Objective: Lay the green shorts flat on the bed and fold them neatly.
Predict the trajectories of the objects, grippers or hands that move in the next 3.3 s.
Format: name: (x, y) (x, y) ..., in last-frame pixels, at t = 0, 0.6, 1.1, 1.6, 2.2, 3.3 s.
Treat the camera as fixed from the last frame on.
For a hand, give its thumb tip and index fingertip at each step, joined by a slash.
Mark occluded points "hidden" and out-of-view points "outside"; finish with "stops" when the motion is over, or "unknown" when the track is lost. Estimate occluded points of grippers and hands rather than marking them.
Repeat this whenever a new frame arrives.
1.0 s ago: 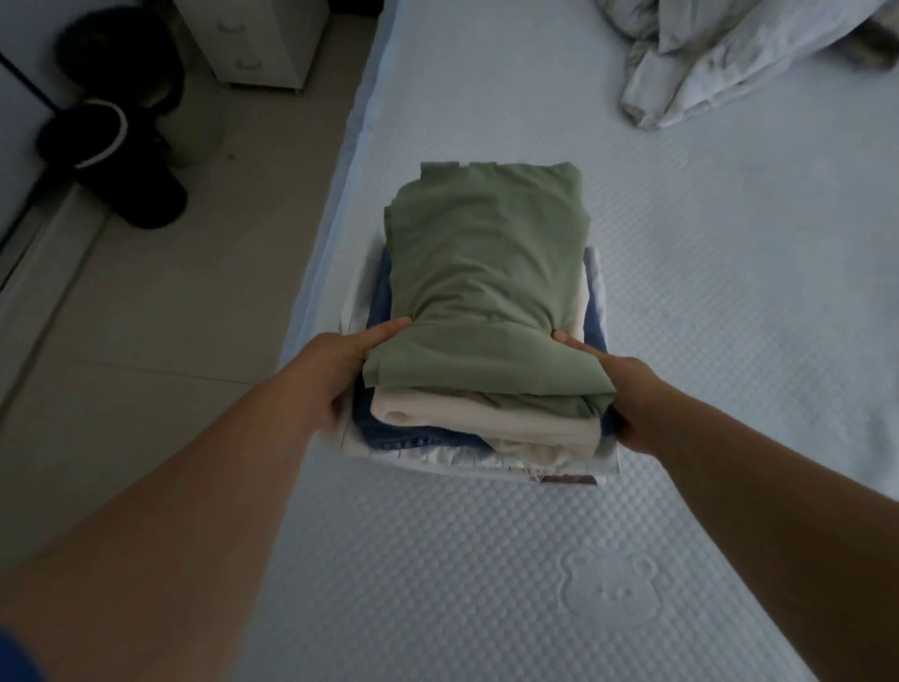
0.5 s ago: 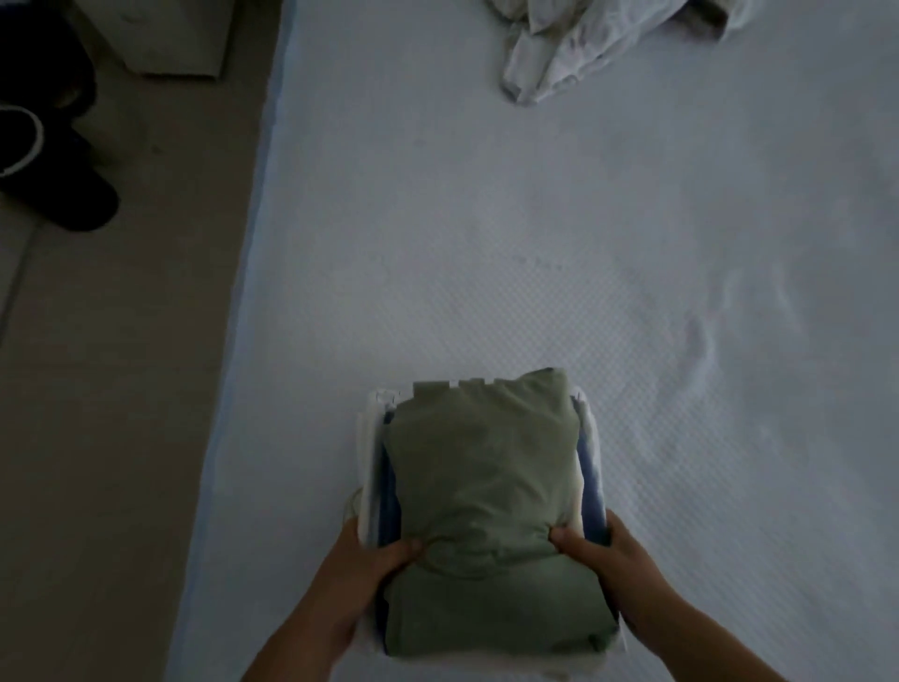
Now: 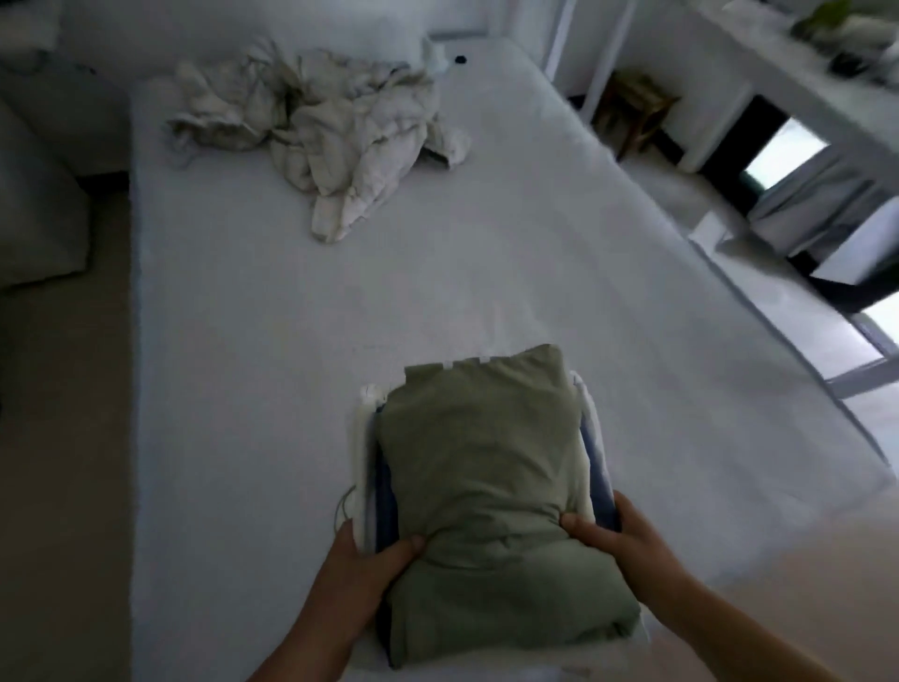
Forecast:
stack of folded clothes with green shorts on top: (492, 510) outside outside outside outside outside
left hand: (416, 547)/(380, 499) outside outside outside outside outside
right hand: (552, 526)/(562, 501) outside outside outside outside outside

